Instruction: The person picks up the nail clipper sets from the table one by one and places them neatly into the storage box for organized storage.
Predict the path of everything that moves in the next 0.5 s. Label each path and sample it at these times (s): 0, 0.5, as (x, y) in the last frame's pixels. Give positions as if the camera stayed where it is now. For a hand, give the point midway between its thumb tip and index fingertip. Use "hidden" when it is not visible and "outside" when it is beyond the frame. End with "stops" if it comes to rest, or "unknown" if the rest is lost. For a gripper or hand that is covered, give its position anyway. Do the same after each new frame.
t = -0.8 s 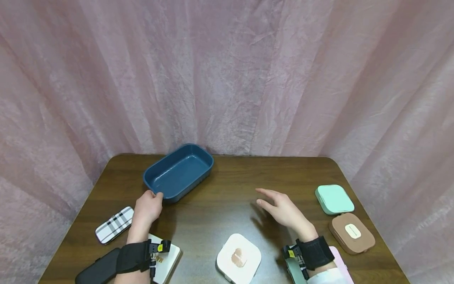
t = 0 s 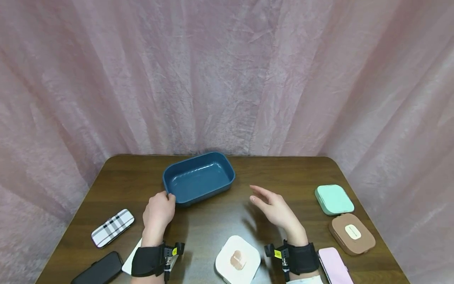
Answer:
dark blue storage box: (199, 178) (213, 183)
left hand: (169, 199) (180, 196)

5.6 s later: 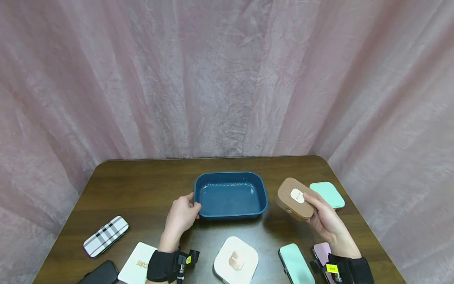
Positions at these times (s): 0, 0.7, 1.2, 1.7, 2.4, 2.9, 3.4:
brown square nail clipper case: (297, 198) (254, 191) (238, 193) (228, 192) (216, 195) (215, 197) (212, 199)
right hand: (300, 191) (259, 185) (244, 187) (234, 183) (223, 186) (221, 186) (218, 189)

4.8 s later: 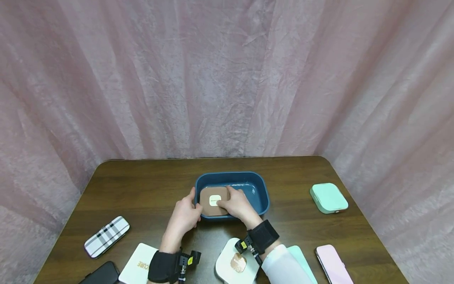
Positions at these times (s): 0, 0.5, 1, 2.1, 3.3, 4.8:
right hand: (220, 194) (220, 194) (221, 193) (222, 193) (269, 196) (264, 204)

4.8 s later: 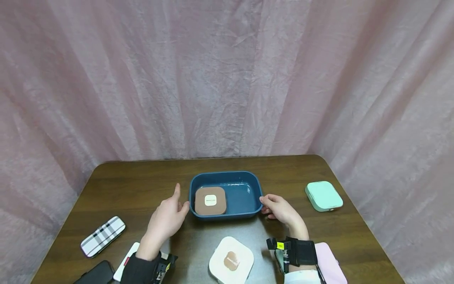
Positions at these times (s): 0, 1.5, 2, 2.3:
white rectangular manicure case with gold lettering: (135, 263) (150, 269) (157, 264) hidden
left hand: (183, 192) (160, 273) (166, 267) unknown

